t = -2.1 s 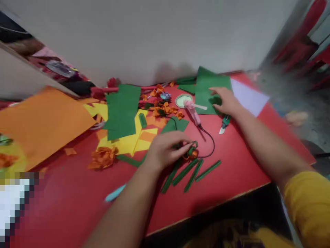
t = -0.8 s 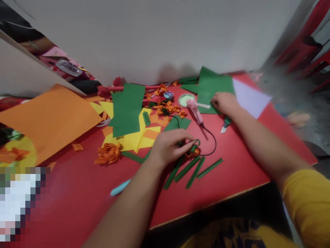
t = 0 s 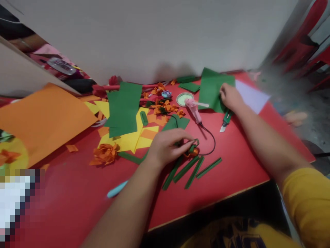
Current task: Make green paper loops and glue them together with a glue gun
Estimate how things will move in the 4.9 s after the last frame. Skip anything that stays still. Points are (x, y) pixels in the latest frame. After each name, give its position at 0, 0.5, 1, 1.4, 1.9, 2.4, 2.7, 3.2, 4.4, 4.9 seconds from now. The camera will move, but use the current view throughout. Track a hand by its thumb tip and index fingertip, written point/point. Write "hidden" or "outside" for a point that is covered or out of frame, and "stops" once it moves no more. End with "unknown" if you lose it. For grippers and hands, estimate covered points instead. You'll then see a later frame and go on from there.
square green paper sheet: (215, 91) (216, 91) (214, 90) (215, 90) (217, 90) (220, 90) (222, 87) (221, 90) stops
green utility knife: (227, 118) (227, 118) (227, 118) (227, 118) (227, 118) (227, 118) (227, 118) hidden (253, 133) (246, 125)
right hand: (222, 92)/(219, 92) (224, 91)/(220, 90) (215, 96)/(212, 91) (217, 94)/(214, 96) (222, 92)/(222, 93) (224, 86)/(226, 85) (226, 86)/(224, 86) unknown

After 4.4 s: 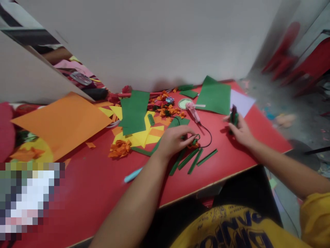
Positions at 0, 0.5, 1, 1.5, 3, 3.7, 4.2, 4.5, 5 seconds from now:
square green paper sheet: (214, 96) (214, 96) (214, 96) (214, 95) (214, 138) stops
green utility knife: (234, 120) (233, 120) hidden hidden (242, 127) stops
left hand: (196, 136)/(195, 136) (196, 135)/(195, 135) (195, 135)/(196, 136) (189, 130)/(189, 128) (205, 159)/(208, 138) stops
right hand: (228, 124)/(229, 109) (239, 123)/(234, 117) (218, 116)/(216, 113) (214, 114)/(214, 104) (208, 145)/(209, 147) (210, 147)/(207, 148) (212, 139)/(212, 141) (212, 143)/(212, 145) (208, 145)/(209, 147)

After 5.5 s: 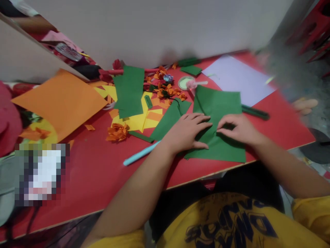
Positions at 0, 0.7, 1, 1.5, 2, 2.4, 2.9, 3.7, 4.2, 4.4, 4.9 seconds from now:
right hand: (218, 129)/(218, 130) (212, 130)/(213, 132) (218, 129)/(218, 131) (216, 137)/(215, 138) (216, 138)/(215, 139) (217, 138)/(215, 139) (213, 137)/(215, 138) (217, 133)/(214, 134) (212, 133)/(213, 135) (216, 126)/(216, 129) (230, 112)/(238, 119)

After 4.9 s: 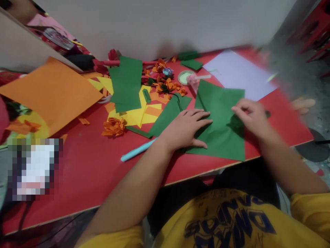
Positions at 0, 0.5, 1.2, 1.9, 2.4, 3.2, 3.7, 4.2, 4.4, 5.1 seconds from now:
left hand: (206, 147)/(212, 122) (202, 120)/(196, 103) (201, 121)/(202, 112) (201, 121)/(202, 113) (201, 122)/(202, 114) (201, 121)/(202, 113) (201, 121)/(202, 113) (202, 121)/(202, 114) (202, 122)/(204, 114) (204, 123)/(206, 116)
right hand: (231, 108)/(240, 116) (326, 114)/(312, 108) (247, 113)/(238, 105) (232, 130)/(230, 129) (240, 127)/(234, 125) (216, 124)/(216, 123) (284, 122)/(277, 118) unknown

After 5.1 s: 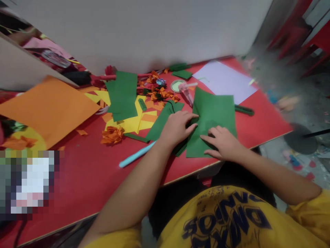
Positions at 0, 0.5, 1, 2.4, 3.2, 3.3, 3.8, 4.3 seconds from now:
right hand: (203, 152)/(200, 136) (205, 150)/(204, 140) (205, 150)/(201, 136) (200, 134)/(202, 136) (212, 135)/(206, 135) (212, 136)/(207, 136) (212, 138)/(209, 138) (210, 139)/(212, 138)

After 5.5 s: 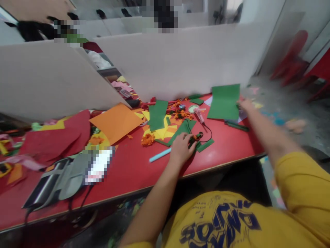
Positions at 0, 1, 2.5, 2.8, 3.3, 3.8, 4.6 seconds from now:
square green paper sheet: (225, 102) (219, 108) stops
green and orange paper loop chain: (196, 138) (193, 139) (189, 127) (182, 135) (201, 131) (200, 130) (202, 132)
light blue stick: (161, 154) (140, 158) (143, 151) (134, 149) (158, 142) stops
left hand: (195, 142)/(194, 136) (170, 147)/(174, 140) (170, 136)/(173, 129) (164, 141)/(167, 134) (202, 134)/(204, 124) (201, 131)/(202, 124) (204, 134)/(205, 126)
right hand: (237, 101)/(238, 98) (205, 134)/(199, 131) (204, 125)/(205, 124) (198, 133)/(198, 131) (200, 130)/(203, 129) (200, 129)/(202, 127) (204, 129)/(204, 129)

